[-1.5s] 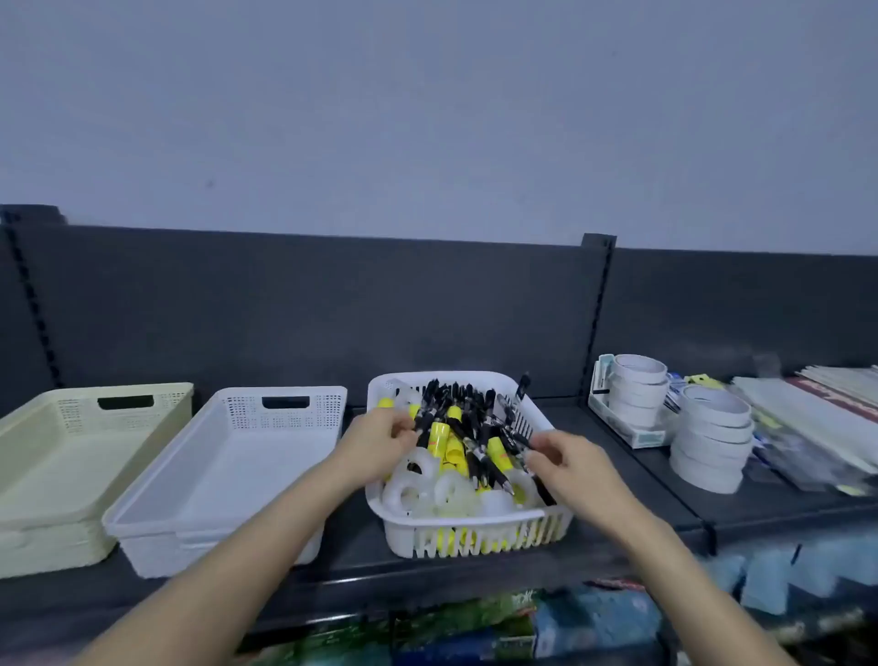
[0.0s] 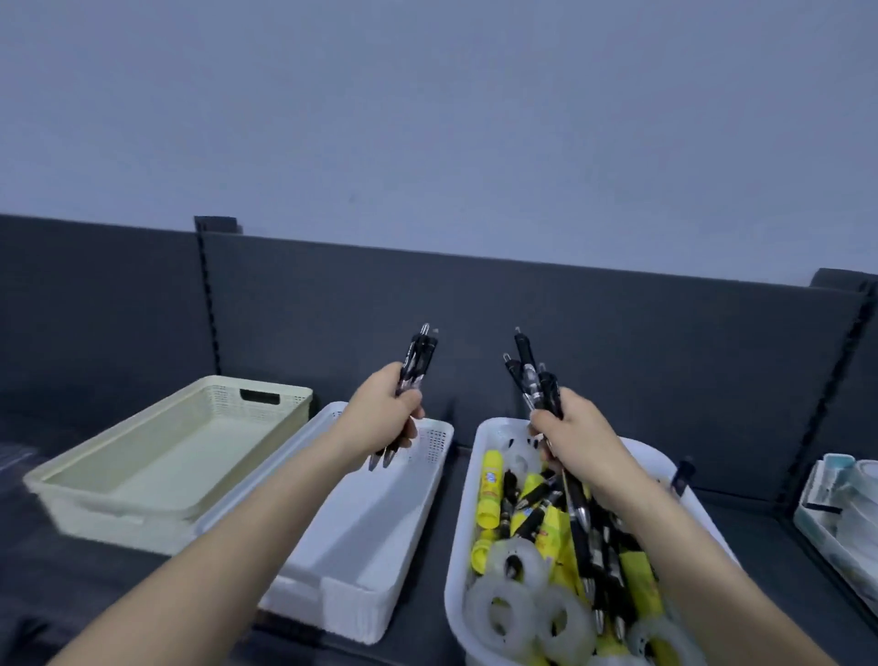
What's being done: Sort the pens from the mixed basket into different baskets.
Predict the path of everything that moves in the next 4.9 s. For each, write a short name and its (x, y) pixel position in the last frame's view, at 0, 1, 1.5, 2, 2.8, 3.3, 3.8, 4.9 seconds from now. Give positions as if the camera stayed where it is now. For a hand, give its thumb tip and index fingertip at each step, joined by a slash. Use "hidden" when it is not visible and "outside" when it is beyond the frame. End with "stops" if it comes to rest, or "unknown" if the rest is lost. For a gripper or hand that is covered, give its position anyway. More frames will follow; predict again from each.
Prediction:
bunch of black pens: (407, 389) (165, 446) (176, 462) stops
bunch of black pens: (539, 395) (229, 469) (233, 448) stops
pair of yellow glue sticks: hidden hidden hidden hidden (557, 525) (596, 504) (584, 535) (329, 467)
yellow glue stick: hidden hidden hidden hidden (632, 573) (670, 559) (662, 552) (399, 471)
left hand: (408, 391)/(413, 396) (175, 426)/(194, 421) (212, 407)/(231, 393) (388, 438)/(402, 419) (558, 547)/(531, 522) (598, 513)/(584, 487) (613, 528)/(590, 510) (343, 461)/(343, 438)
right hand: (536, 414)/(539, 420) (216, 437)/(238, 430) (256, 415)/(278, 411) (461, 467)/(481, 456) (625, 575)/(663, 598) (669, 534)/(687, 556) (657, 525)/(657, 530) (392, 451)/(401, 444)

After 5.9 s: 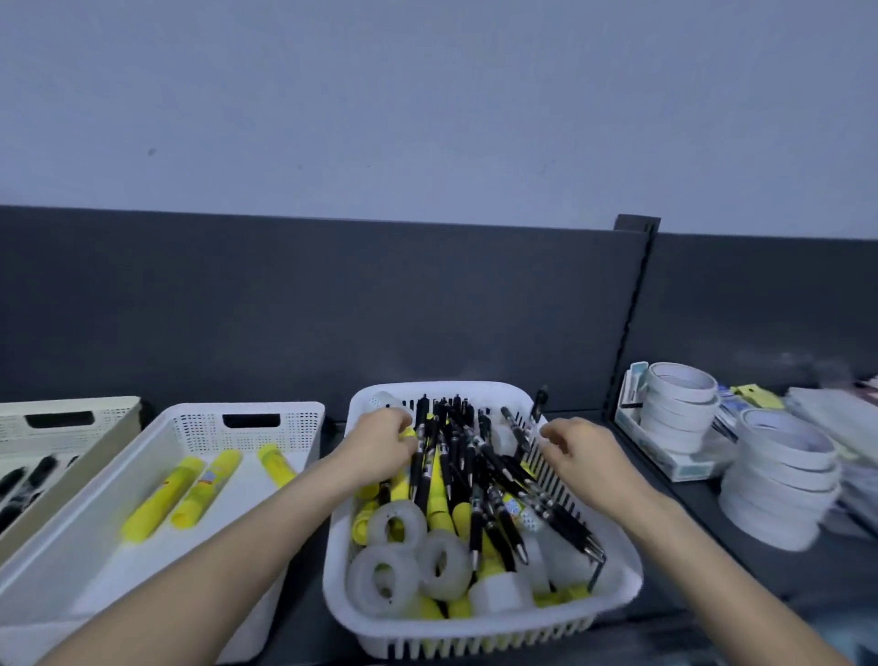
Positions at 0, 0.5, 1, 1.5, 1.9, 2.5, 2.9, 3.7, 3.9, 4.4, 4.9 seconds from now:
bunch of black pens: hidden hidden (431, 429) (429, 422) (432, 458) (398, 408) (96, 422) outside outside hidden hidden
bunch of black pens: hidden (548, 398) (533, 383) (522, 419) (501, 471) (521, 427) (295, 406) outside outside hidden hidden
left hand: (411, 433)/(405, 436) (437, 447)/(416, 436) (435, 420)/(416, 425) (436, 410)/(422, 416) (436, 450)/(420, 446) (404, 382)/(404, 383) (116, 379)/(111, 373) outside outside (127, 439)/(152, 420) (381, 451)/(387, 458)
right hand: (541, 435)/(540, 442) (542, 417)/(547, 433) (525, 363)/(536, 383) (542, 437)/(534, 435) (526, 489)/(511, 469) (496, 422)/(488, 417) (282, 405)/(278, 397) outside/(2, 470) outside/(12, 451) (211, 441)/(235, 417) (493, 456)/(502, 446)

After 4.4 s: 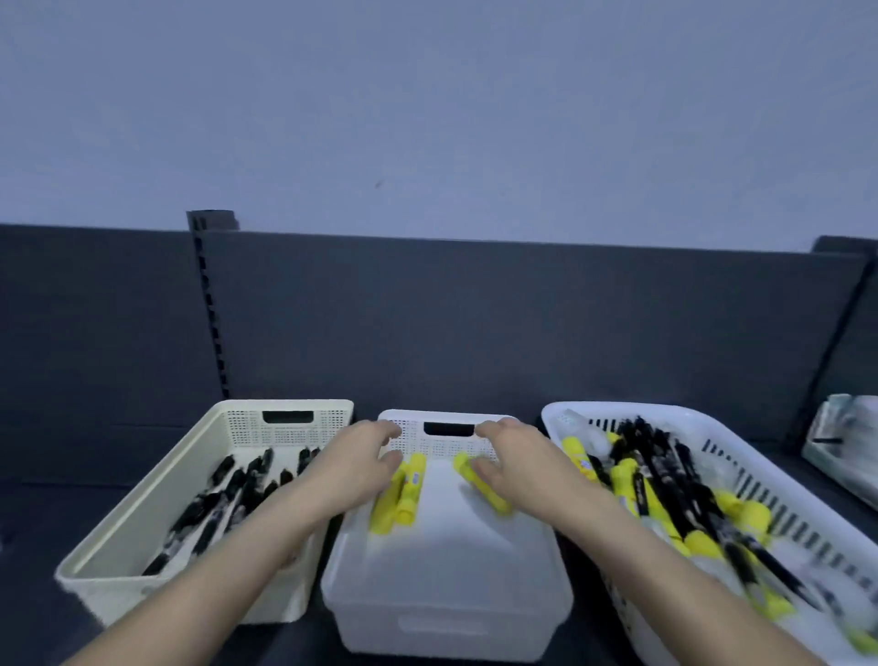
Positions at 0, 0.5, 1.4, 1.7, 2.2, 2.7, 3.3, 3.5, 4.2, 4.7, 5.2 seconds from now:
bunch of black pens: hidden hidden (659, 448) (658, 445) (667, 409) (629, 366) (294, 390) (186, 426) (194, 523) hidden hidden
bunch of black pens: hidden hidden (705, 462) (682, 463) (757, 461) (762, 424) (463, 429) (335, 435) (287, 502) hidden hidden
left hand: (396, 442)/(401, 425) (628, 473)/(629, 480) (681, 461)/(646, 465) (659, 470)/(655, 461) (674, 411)/(673, 420) (614, 387)/(636, 380) (294, 411)/(300, 403) (196, 429)/(198, 426) (239, 441)/(248, 414) (417, 442)/(422, 418) (613, 470)/(620, 477)
right hand: (472, 450)/(476, 428) (744, 488)/(738, 478) (727, 469)/(726, 471) (700, 484)/(700, 489) (732, 463)/(739, 461) (731, 406)/(738, 402) (434, 418)/(441, 416) (314, 422)/(313, 418) (320, 441)/(316, 448) (493, 460)/(503, 447) (757, 503)/(744, 486)

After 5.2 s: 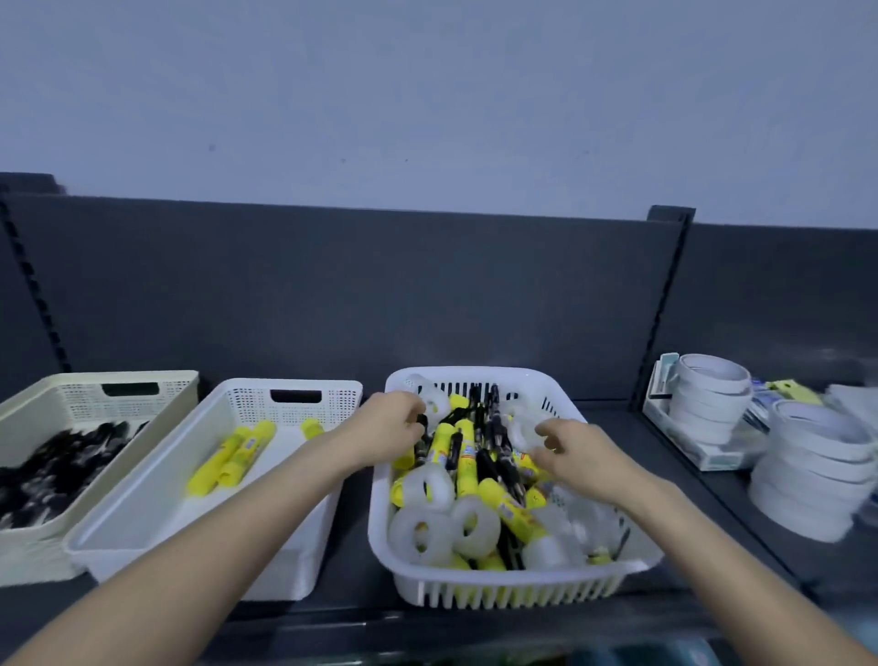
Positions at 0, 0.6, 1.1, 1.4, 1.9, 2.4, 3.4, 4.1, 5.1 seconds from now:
yellow glue stick: (440, 448) (445, 438) (445, 428) (417, 382) (248, 461) (236, 495) stops
bunch of black pens: hidden (492, 429) (525, 431) (518, 403) (399, 410) (117, 419) hidden hidden hidden
left hand: (409, 422)/(409, 428) (460, 455)/(439, 429) (459, 409)/(457, 392) (423, 353)/(422, 349) (276, 419)/(262, 426) outside (280, 393)/(289, 375) (427, 409)/(419, 409) (442, 424)/(438, 417)
right hand: (533, 446)/(537, 433) (477, 467)/(502, 465) (507, 424)/(501, 407) (499, 386)/(492, 364) (373, 382)/(366, 383) (89, 395)/(77, 389) (364, 408)/(378, 400) (522, 402)/(525, 404) (472, 413)/(483, 389)

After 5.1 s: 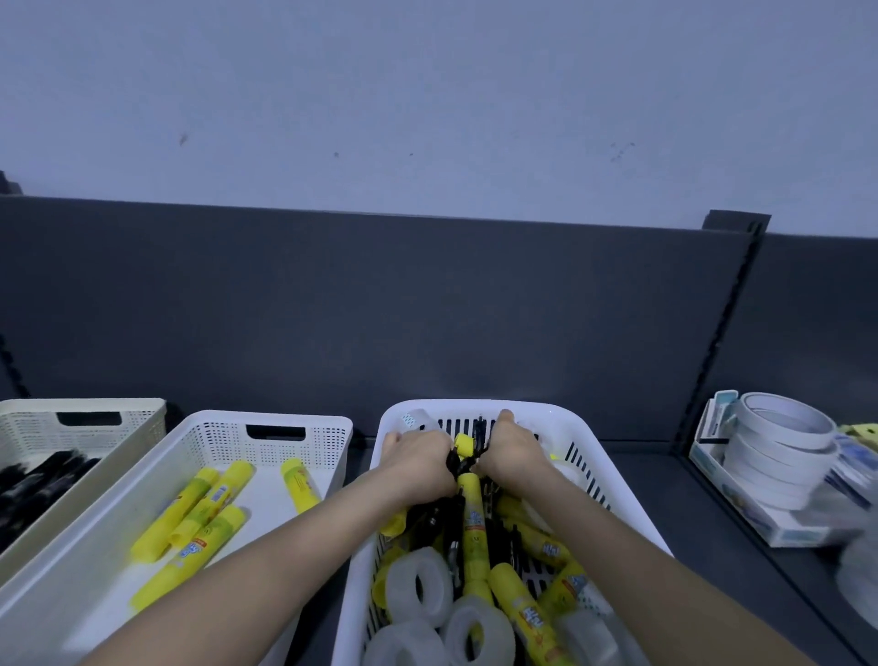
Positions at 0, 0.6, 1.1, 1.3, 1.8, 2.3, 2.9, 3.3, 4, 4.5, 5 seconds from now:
bunch of black pens: (454, 467) (469, 477) (471, 446) (432, 429) (111, 414) outside outside hidden hidden hidden hidden
bunch of black pens: (480, 450) (536, 442) (581, 515) (568, 509) (358, 474) outside (24, 526) hidden hidden hidden hidden
pair of yellow glue sticks: hidden hidden hidden hidden hidden hidden hidden hidden (485, 542) (485, 542) (503, 517)
pair of yellow glue sticks: hidden hidden hidden hidden hidden hidden hidden hidden (533, 613) (538, 561) (607, 504)
left hand: (446, 476)/(441, 470) (448, 473)/(447, 477) (461, 450)/(467, 456) (444, 412)/(452, 414) (145, 389)/(159, 380) outside outside/(9, 409) (172, 458)/(195, 418) (455, 542)/(459, 505) (459, 515)/(447, 520) (516, 530)/(490, 517)
right hand: (483, 461)/(497, 429) (525, 419)/(524, 379) (553, 488)/(562, 459) (536, 480)/(534, 472) (325, 442)/(322, 429) outside (64, 456)/(101, 431) (253, 467)/(282, 429) (557, 542)/(552, 520) (534, 567)/(547, 569) (606, 514)/(596, 497)

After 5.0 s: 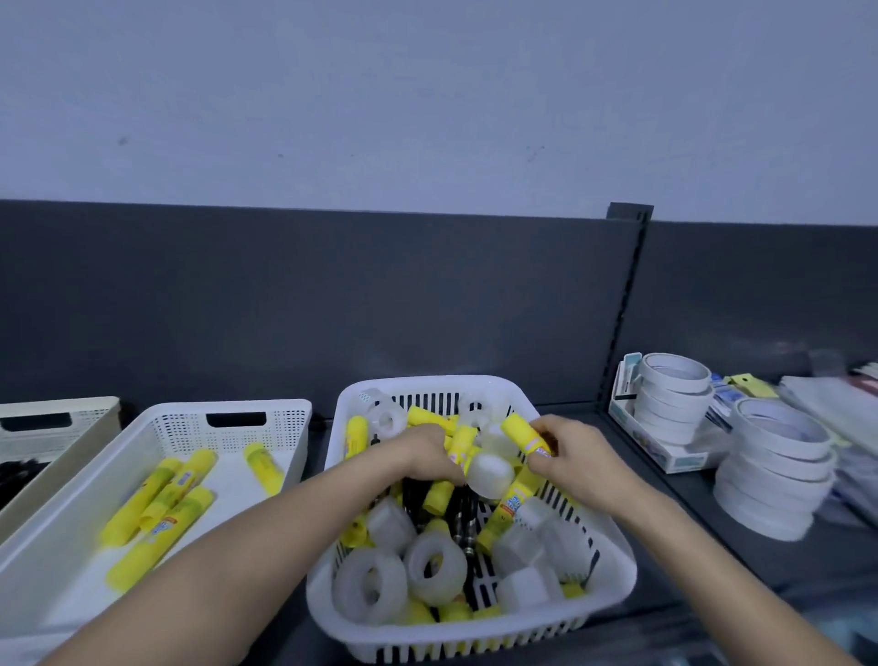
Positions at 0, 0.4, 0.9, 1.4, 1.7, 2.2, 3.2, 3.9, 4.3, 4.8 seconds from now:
pair of yellow glue sticks: (450, 468) (376, 404) (407, 437) (248, 389) (130, 472) (152, 545) hidden hidden hidden hidden
pair of yellow glue sticks: (532, 445) (508, 487) (504, 464) (362, 407) (178, 489) (182, 544) stops
yellow glue stick: hidden hidden hidden hidden hidden hidden (440, 423) (388, 395) (359, 378) (163, 452)
yellow glue stick: hidden hidden hidden hidden hidden hidden (468, 449) (442, 445) (438, 407) (256, 452)
left hand: (462, 479)/(439, 469) (361, 415)/(358, 413) (392, 458)/(392, 449) (266, 414)/(246, 407) (152, 486)/(132, 480) (251, 424)/(257, 411) (425, 423)/(421, 422) (391, 396)/(385, 376) (366, 382)/(354, 381) (168, 456)/(159, 450)
right hand: (531, 452)/(525, 441) (521, 487)/(514, 479) (507, 488)/(512, 480) (369, 423)/(370, 423) (214, 493)/(218, 486) (331, 446)/(332, 424) (469, 431)/(464, 417) (447, 442)/(468, 445) (424, 394)/(436, 401) (241, 424)/(245, 407)

